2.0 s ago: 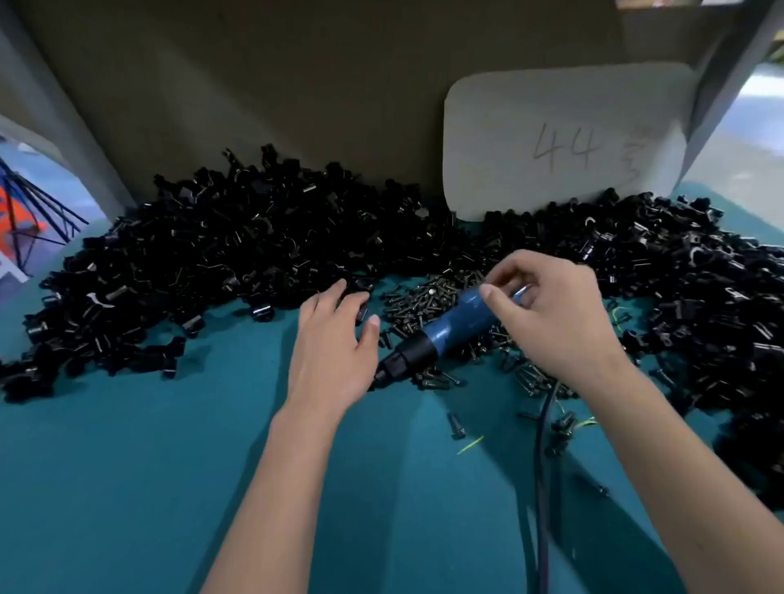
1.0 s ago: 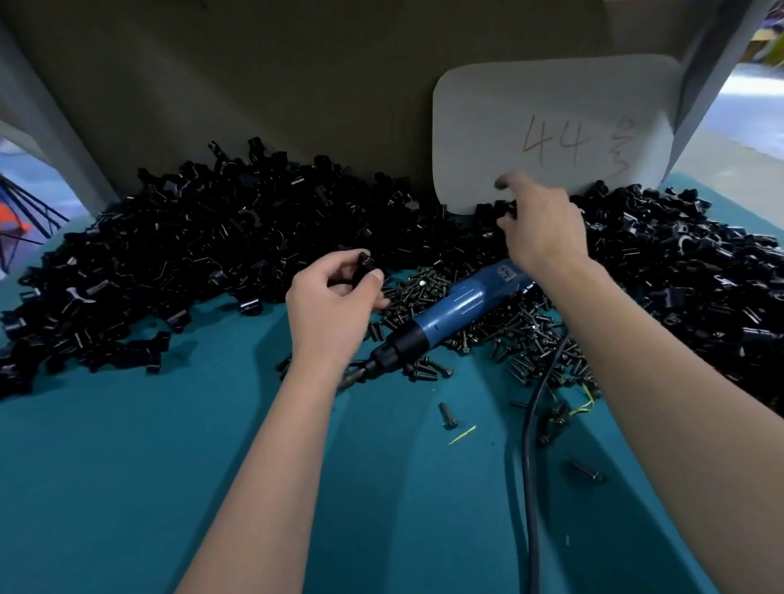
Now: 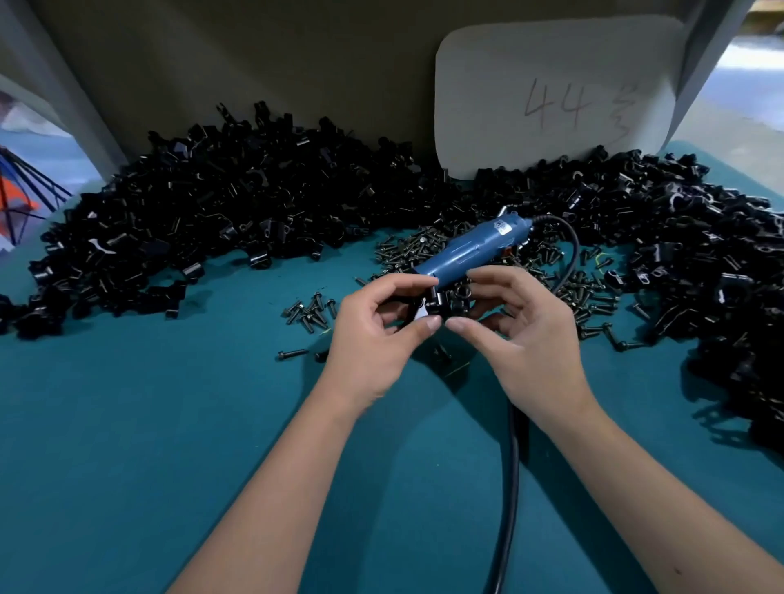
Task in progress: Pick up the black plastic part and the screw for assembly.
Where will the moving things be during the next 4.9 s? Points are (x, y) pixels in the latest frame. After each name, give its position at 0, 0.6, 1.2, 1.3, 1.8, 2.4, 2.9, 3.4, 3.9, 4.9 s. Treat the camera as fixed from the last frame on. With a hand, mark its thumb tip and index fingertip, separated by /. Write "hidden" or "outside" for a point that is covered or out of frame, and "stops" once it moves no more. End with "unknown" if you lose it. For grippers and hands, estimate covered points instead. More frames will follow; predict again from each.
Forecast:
black plastic clamp half: (425, 307) (432, 298) (432, 305) (433, 303) (399, 277) (252, 271) (255, 262) (428, 317) (431, 320) (416, 316)
black plastic clamp mating half: (454, 301) (449, 302) (448, 310) (448, 309) (412, 283) (263, 268) (268, 258) (443, 326) (444, 330) (436, 316)
dark metal screw: hidden hidden hidden hidden hidden hidden (349, 274) (460, 301) (443, 303) (428, 292)
left hand: (440, 320)/(438, 281) (443, 312)/(434, 287) (437, 315)/(432, 292) (439, 313)/(430, 294) (400, 283)/(397, 273) (244, 255)/(248, 271) (249, 249)/(254, 258) (436, 320)/(427, 310) (440, 323)/(431, 312) (417, 295)/(433, 302)
right hand: (450, 321)/(465, 279) (465, 304)/(449, 274) (460, 309)/(450, 288) (459, 308)/(448, 289) (448, 307)/(441, 287) (330, 312)/(315, 306) (347, 281)/(331, 280) (467, 295)/(460, 292) (454, 303)/(448, 307) (462, 295)/(464, 305)

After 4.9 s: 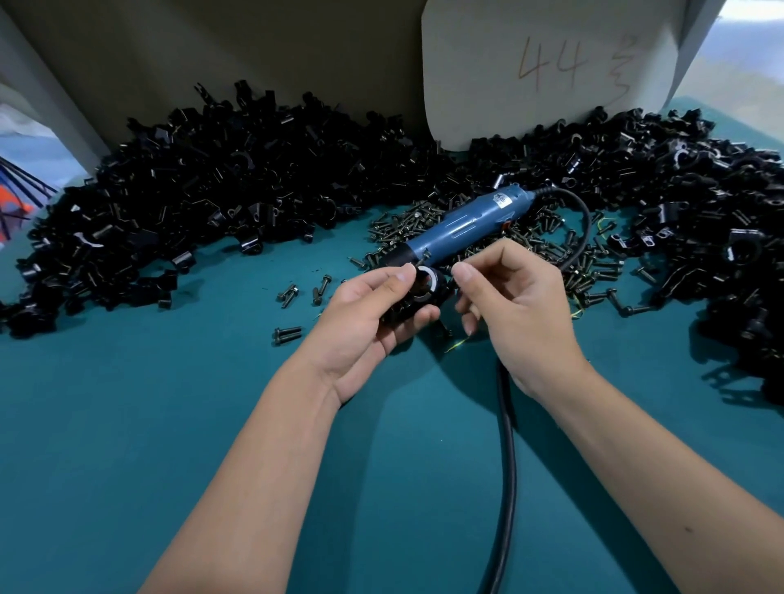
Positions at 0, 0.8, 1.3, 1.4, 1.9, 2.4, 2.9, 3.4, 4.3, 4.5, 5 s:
black plastic clamp half: (412, 291) (414, 285) (398, 282) (409, 284) (402, 290) (415, 286) (416, 286) (415, 287) (417, 292) (421, 291) (411, 288)
black plastic clamp mating half: (432, 290) (431, 281) (417, 273) (426, 279) (419, 283) (433, 295) (433, 291) stops
dark metal screw: (423, 266) (411, 258) (399, 252) (412, 255) (408, 258) (417, 267) (421, 270) (419, 271) hidden hidden (409, 264)
left hand: (411, 269)/(429, 277) (413, 270)/(422, 268) (397, 262)/(414, 259) (406, 268)/(418, 267) (402, 268)/(420, 268) (428, 285)/(423, 282) (431, 294)/(426, 279) (435, 293)/(421, 276) (443, 301)/(435, 277) (448, 304)/(433, 281) (419, 285)/(416, 274)
right hand: (459, 267)/(461, 277) (452, 265)/(441, 267) (433, 256)/(417, 254) (433, 257)/(435, 265) (439, 253)/(427, 254) (427, 264)/(425, 266) (430, 257)/(436, 279) (434, 265)/(431, 271) (436, 262)/(459, 290) (446, 252)/(454, 304) (456, 252)/(462, 285)

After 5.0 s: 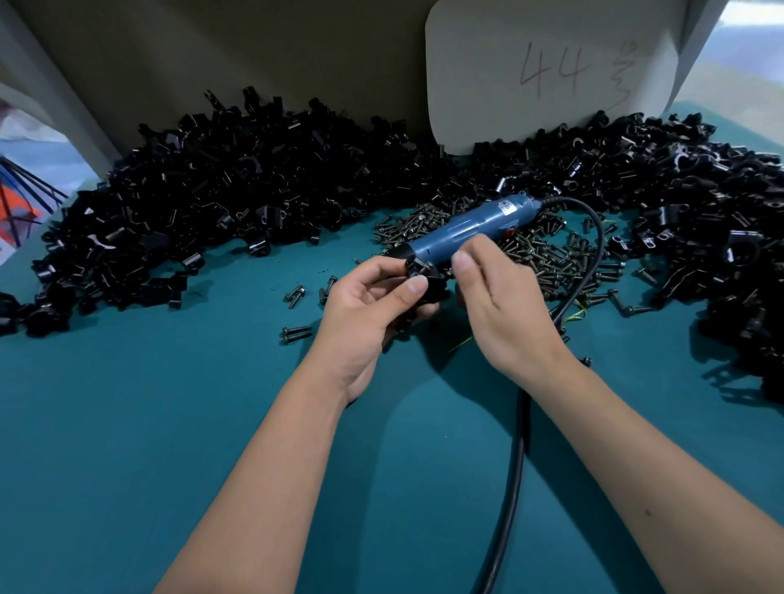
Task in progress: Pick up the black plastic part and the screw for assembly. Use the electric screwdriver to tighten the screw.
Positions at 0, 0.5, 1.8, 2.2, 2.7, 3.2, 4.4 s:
blue electric screwdriver: (447, 239) (447, 239) (447, 239) (447, 239) (442, 238) (482, 220) (550, 220)
black plastic clamp half: (415, 288) (412, 288) (412, 289) (402, 280) (371, 274) (372, 281) (363, 287)
black plastic clamp mating half: (432, 289) (430, 287) (430, 286) (420, 286) (400, 286) (380, 286) (376, 303)
dark metal screw: (414, 265) (412, 263) (411, 263) (387, 268) (382, 268) (378, 269) (361, 276)
left hand: (424, 285)/(420, 274) (414, 278)/(419, 269) (415, 279)/(418, 271) (411, 267)/(401, 286) (393, 265)/(389, 245) (400, 267)/(409, 265) (388, 285)/(370, 280)
right hand: (459, 253)/(465, 285) (453, 262)/(462, 298) (447, 253)/(457, 293) (401, 295)/(417, 283) (445, 224)/(461, 231) (472, 189)/(488, 215) (538, 163)/(550, 185)

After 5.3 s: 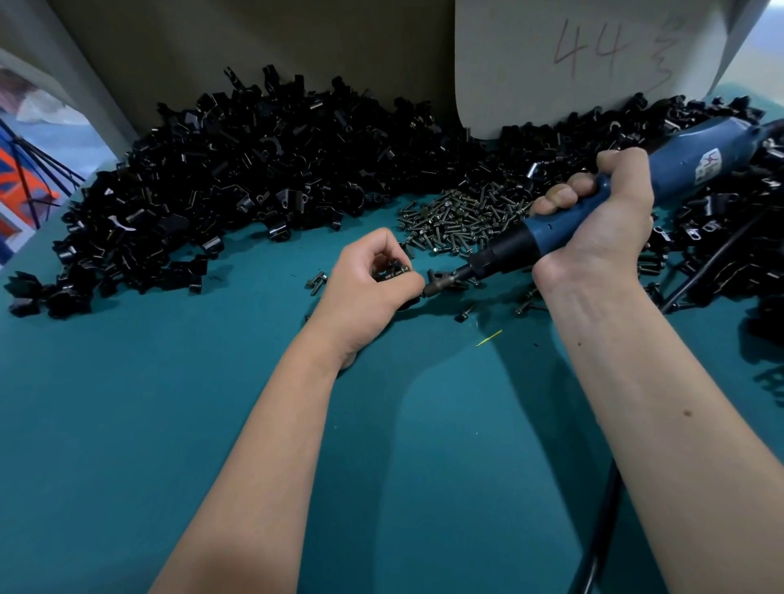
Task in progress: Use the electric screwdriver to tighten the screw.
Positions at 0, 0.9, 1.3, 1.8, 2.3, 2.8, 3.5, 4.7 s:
blue electric screwdriver: (594, 212) (595, 212) (594, 200) (593, 181) (604, 205) (593, 211) stops
black plastic clamp mating half: (407, 295) (409, 296) (410, 294) (396, 275) (401, 283) (404, 286) (407, 286) (414, 289)
dark metal screw: (394, 268) (400, 263) (398, 264) (397, 260) (408, 274) (412, 275) (412, 276) (419, 279)
left hand: (421, 279)/(403, 275) (425, 269)/(409, 271) (426, 272)/(415, 271) (415, 265)/(409, 265) (421, 282)/(411, 270) (429, 281)/(416, 270) (430, 280)/(417, 269) (449, 287)/(422, 269)
right hand: (578, 161)/(592, 178) (580, 166)/(592, 181) (592, 128)/(596, 162) (587, 102)/(591, 132) (602, 139)/(602, 170) (591, 158)/(597, 181) (587, 162)/(594, 187) (590, 165)/(599, 186)

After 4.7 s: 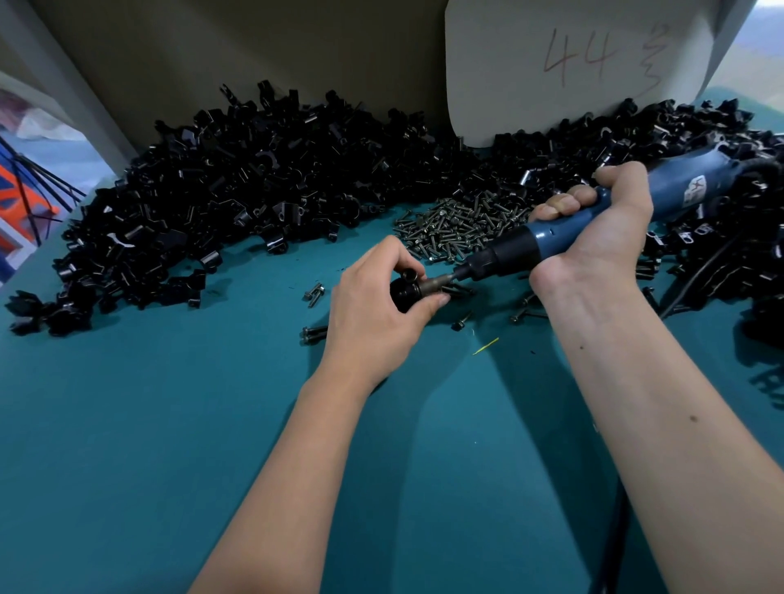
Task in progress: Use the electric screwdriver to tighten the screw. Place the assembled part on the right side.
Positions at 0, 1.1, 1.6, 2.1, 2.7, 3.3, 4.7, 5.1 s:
blue electric screwdriver: (588, 220) (580, 215) (580, 214) (581, 212) (593, 201) (583, 213) (463, 274) (504, 300)
black plastic clamp half: (403, 293) (394, 303) (397, 304) (403, 308) (391, 300) (400, 296) (371, 280) (510, 237)
black plastic clamp mating half: (409, 299) (404, 309) (406, 311) (411, 313) (401, 306) (407, 301) (383, 278) (521, 247)
left hand: (444, 297)/(417, 279) (403, 273)/(403, 283) (405, 277)/(403, 286) (410, 278)/(404, 291) (393, 276)/(392, 287) (436, 297)/(415, 285) (361, 249)/(365, 269) (497, 253)/(545, 210)
right hand: (579, 173)/(589, 193) (570, 154)/(580, 180) (569, 168)/(585, 188) (570, 159)/(586, 178) (600, 129)/(611, 159) (581, 151)/(591, 182) (441, 240)/(485, 218) (522, 197)/(518, 233)

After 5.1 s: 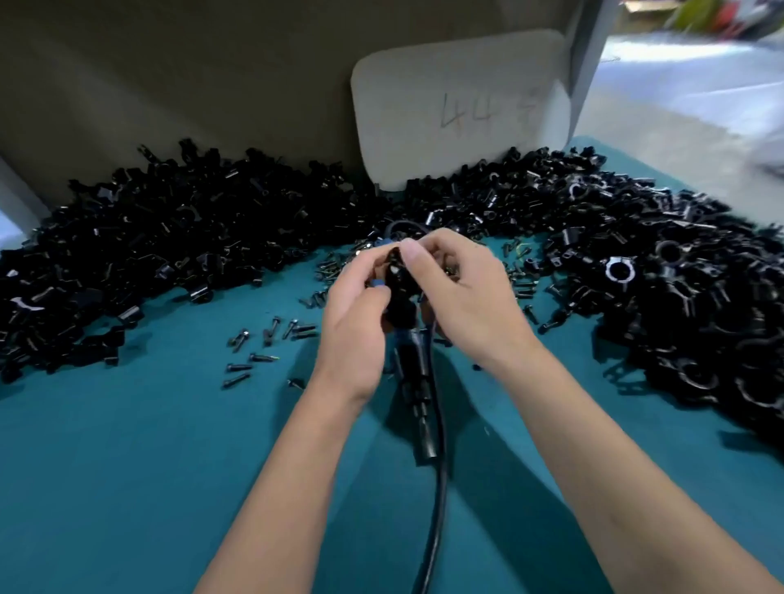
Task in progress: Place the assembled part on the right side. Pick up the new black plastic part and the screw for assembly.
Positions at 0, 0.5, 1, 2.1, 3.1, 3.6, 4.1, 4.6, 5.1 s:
black plastic clamp half: (398, 277) (669, 269) hidden hidden hidden hidden hidden hidden hidden
black plastic clamp mating half: (408, 284) (677, 276) hidden hidden hidden hidden hidden hidden hidden
black plastic clamp half: hidden hidden hidden hidden (266, 264) (319, 280) (320, 278) (311, 275) (313, 281)
black plastic clamp mating half: hidden hidden hidden (473, 219) (340, 237) (337, 251) (332, 258) (336, 268) (336, 267)
left hand: (390, 291)/(421, 254) (659, 292)/(665, 232) (535, 283)/(535, 262) (408, 252)/(425, 241) (270, 258)/(260, 277) (320, 291)/(321, 265) (331, 296)/(327, 258) (332, 287)/(318, 249) (334, 279)/(322, 261)
right hand: (403, 244)/(406, 273) (664, 249)/(683, 233) (542, 234)/(519, 231) (458, 205)/(461, 214) (335, 248)/(336, 230) (340, 260)/(330, 235) (341, 272)/(326, 245) (327, 241)/(327, 269) (332, 236)/(344, 277)

